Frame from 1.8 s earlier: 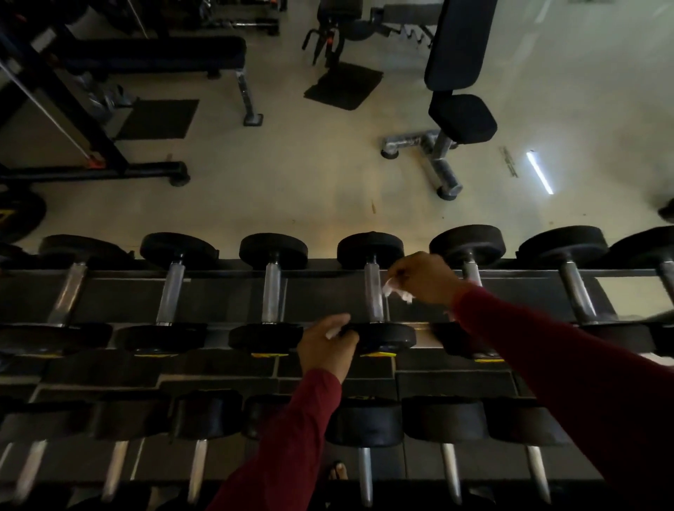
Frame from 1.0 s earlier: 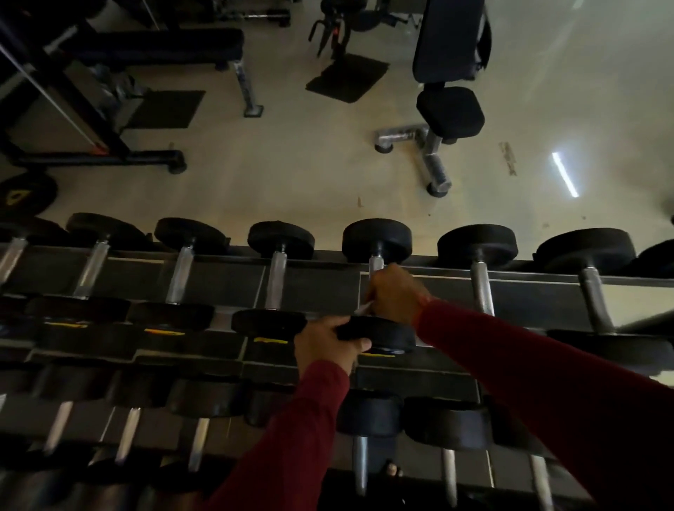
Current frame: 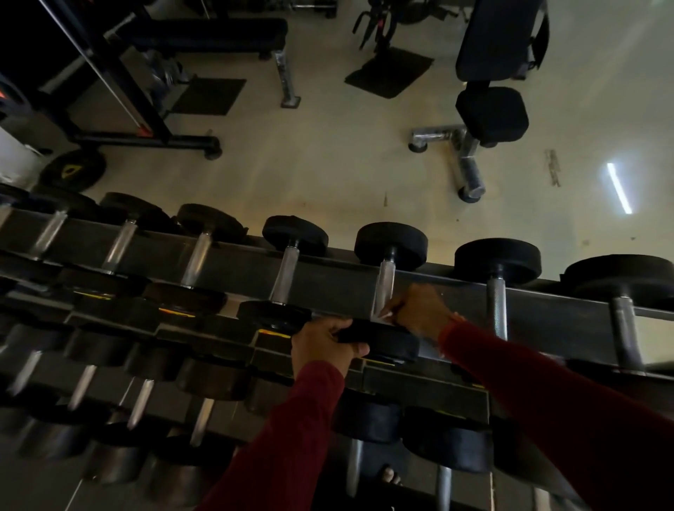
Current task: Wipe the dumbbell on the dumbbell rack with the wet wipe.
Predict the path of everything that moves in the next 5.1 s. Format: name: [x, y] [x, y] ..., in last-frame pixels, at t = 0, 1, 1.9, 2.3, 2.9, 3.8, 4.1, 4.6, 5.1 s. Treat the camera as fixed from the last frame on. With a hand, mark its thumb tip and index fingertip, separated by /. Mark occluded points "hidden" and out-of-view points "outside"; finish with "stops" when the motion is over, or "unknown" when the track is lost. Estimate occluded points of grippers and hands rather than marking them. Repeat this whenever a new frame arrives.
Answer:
white wet wipe: [384, 315] [388, 319] [389, 277] [396, 269] [394, 267] [376, 262] [396, 268] [389, 297] [385, 273]
right hand: [400, 312]/[385, 312] [391, 313]/[398, 312] [391, 276]/[392, 283] [399, 268]/[401, 268] [399, 263]/[400, 265] [381, 258]/[379, 263] [400, 270]/[403, 271] [388, 295]/[399, 306] [394, 272]/[387, 280]

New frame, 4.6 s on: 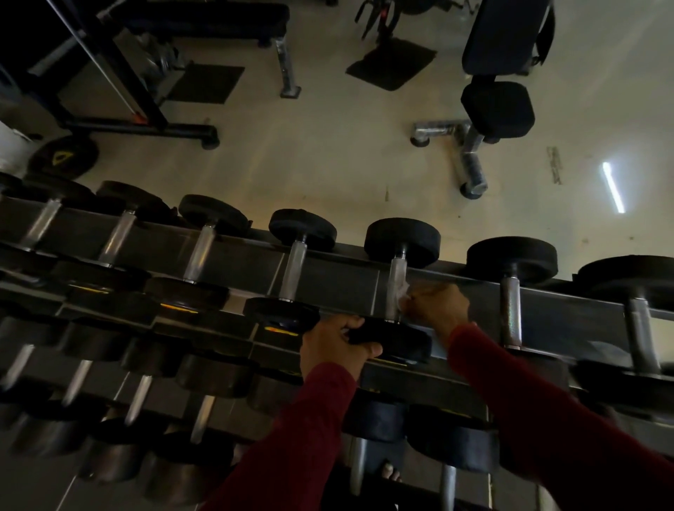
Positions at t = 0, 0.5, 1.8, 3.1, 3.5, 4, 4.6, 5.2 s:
white wet wipe: [401, 295] [399, 270] [401, 292] [419, 277] [400, 265] [394, 298] [386, 286] [482, 301]
left hand: [384, 349]/[367, 325] [382, 349]/[365, 325] [404, 379]/[401, 326] [416, 367]/[415, 337] [426, 365]/[420, 330] [389, 366]/[372, 314] [376, 360]/[365, 317] [412, 350]/[413, 324]
right hand: [401, 293]/[412, 304] [407, 269]/[401, 278] [421, 290]/[407, 282] [421, 280]/[420, 275] [402, 265]/[413, 271] [401, 291]/[406, 294] [390, 280]/[388, 279] [484, 307]/[476, 294]

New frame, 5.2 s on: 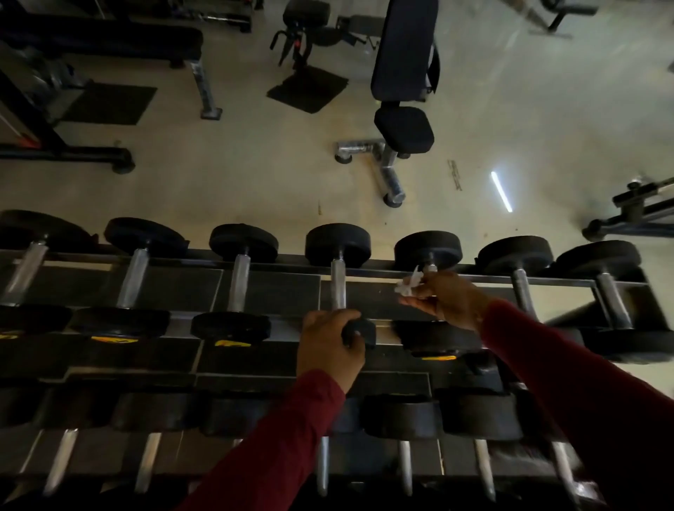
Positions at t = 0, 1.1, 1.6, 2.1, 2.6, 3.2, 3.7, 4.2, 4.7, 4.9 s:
white wet wipe: [409, 284] [453, 313] [425, 313] [449, 312] [446, 308] [449, 309] [445, 309] [441, 313] [439, 263] [442, 265]
left hand: [358, 334]/[356, 312] [461, 349]/[432, 330] [461, 347]/[425, 328] [467, 346]/[418, 324] [460, 347]/[419, 325] [459, 347]/[416, 323] [455, 346]/[413, 323] [458, 346]/[421, 324] [458, 348]/[423, 325] [468, 344]/[423, 322]
right hand: [411, 289]/[404, 279] [458, 311]/[450, 318] [434, 313]/[428, 316] [456, 309]/[449, 313] [448, 310]/[455, 314] [452, 309]/[459, 315] [448, 308]/[451, 311] [437, 314]/[448, 315] [442, 263]/[445, 271] [440, 272]/[445, 268]

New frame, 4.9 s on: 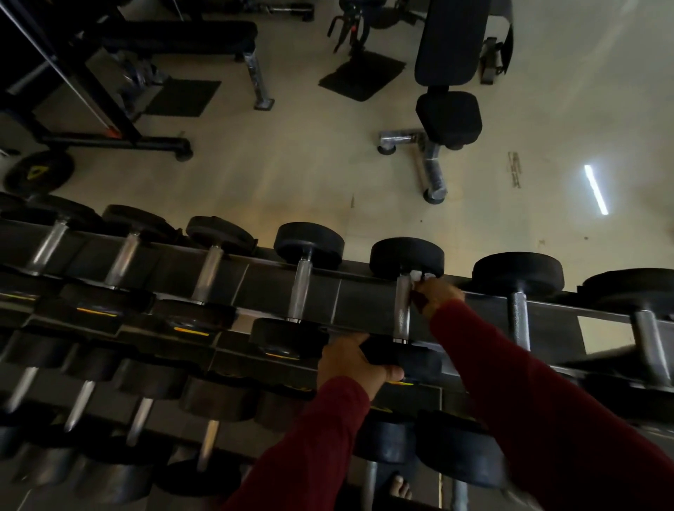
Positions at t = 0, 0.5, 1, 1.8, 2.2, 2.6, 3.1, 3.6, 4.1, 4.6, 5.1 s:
white wet wipe: [418, 277] [419, 278] [402, 271] [398, 273] [400, 271] [407, 277] [408, 323] [409, 320] [392, 315] [427, 326] [427, 297]
left hand: [410, 373]/[377, 339] [404, 375]/[380, 347] [409, 375]/[381, 344] [408, 374]/[382, 349] [410, 374]/[384, 343] [403, 375]/[379, 344] [405, 372]/[371, 336] [405, 371]/[367, 334] [404, 373]/[370, 337] [421, 404]/[422, 341] [421, 381]/[419, 350]
right hand: [416, 285]/[419, 281] [428, 277]/[424, 281] [398, 269]/[406, 278] [390, 269]/[406, 279] [390, 272]/[407, 277] [402, 267]/[413, 285] [404, 320]/[417, 326] [413, 320]/[416, 323] [391, 312]/[402, 320] [423, 325]/[432, 326] [435, 311]/[425, 299]

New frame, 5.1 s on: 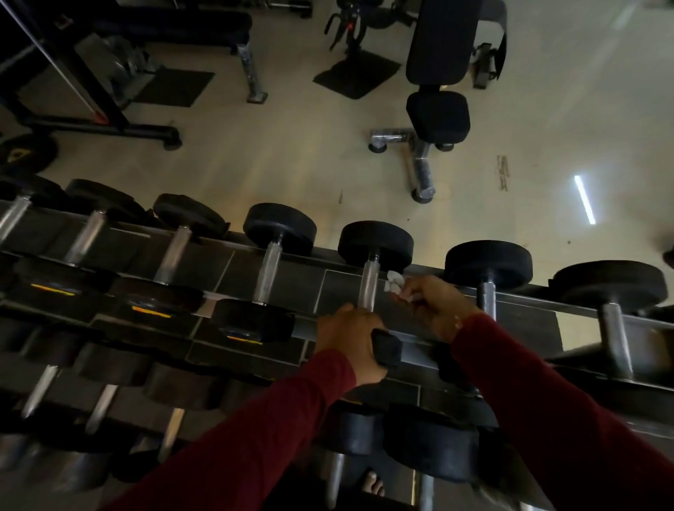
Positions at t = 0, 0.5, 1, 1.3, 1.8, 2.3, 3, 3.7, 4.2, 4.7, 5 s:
white wet wipe: [395, 282] [380, 273] [375, 270] [362, 285] [453, 307] [472, 333] [480, 337] stops
left hand: [383, 367]/[383, 336] [390, 373]/[387, 334] [365, 369]/[348, 321] [348, 347]/[341, 323] [409, 361]/[411, 328] [508, 397]/[483, 357] [501, 398]/[462, 347] [498, 396]/[465, 349] [500, 395]/[460, 344] [495, 394]/[460, 346] [494, 393]/[459, 347]
right hand: [402, 297]/[393, 285] [384, 282]/[388, 286] [375, 268]/[381, 271] [367, 283]/[367, 292] [451, 309]/[451, 308] [476, 332]/[496, 323] [486, 332]/[488, 330] [472, 324]/[476, 323] [500, 343]/[499, 340] [498, 336]/[501, 337] [498, 336]/[505, 338]

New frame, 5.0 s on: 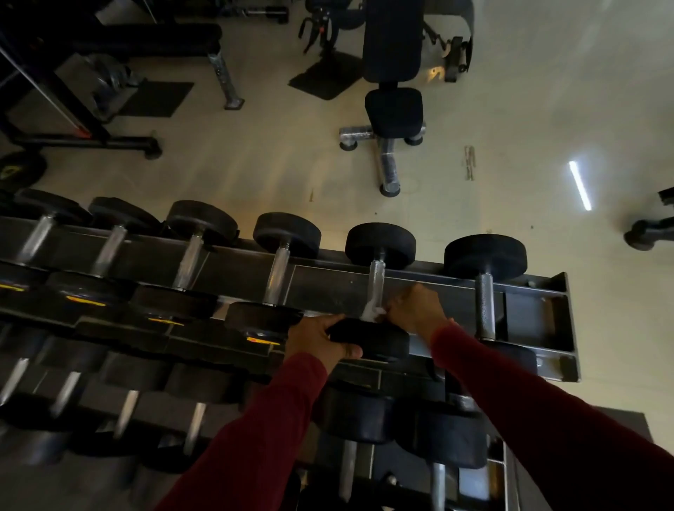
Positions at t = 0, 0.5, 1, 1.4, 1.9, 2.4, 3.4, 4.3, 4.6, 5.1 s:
white wet wipe: [374, 312] [376, 266] [384, 263] [382, 262] [369, 261] [365, 262] [381, 266] [362, 296] [364, 275] [396, 285]
left hand: [360, 354]/[341, 317] [362, 355]/[344, 315] [361, 355]/[342, 315] [364, 354]/[343, 314] [364, 354]/[342, 314] [365, 354]/[343, 314] [363, 353]/[343, 314] [363, 354]/[340, 315] [363, 347]/[348, 308] [397, 365]/[390, 329]
right hand: [385, 308]/[394, 310] [391, 261]/[390, 267] [394, 266]/[393, 272] [389, 263]/[393, 268] [374, 250]/[373, 258] [369, 257]/[369, 264] [394, 244]/[398, 266] [370, 293]/[376, 293] [376, 276]/[370, 277] [399, 284]/[403, 286]

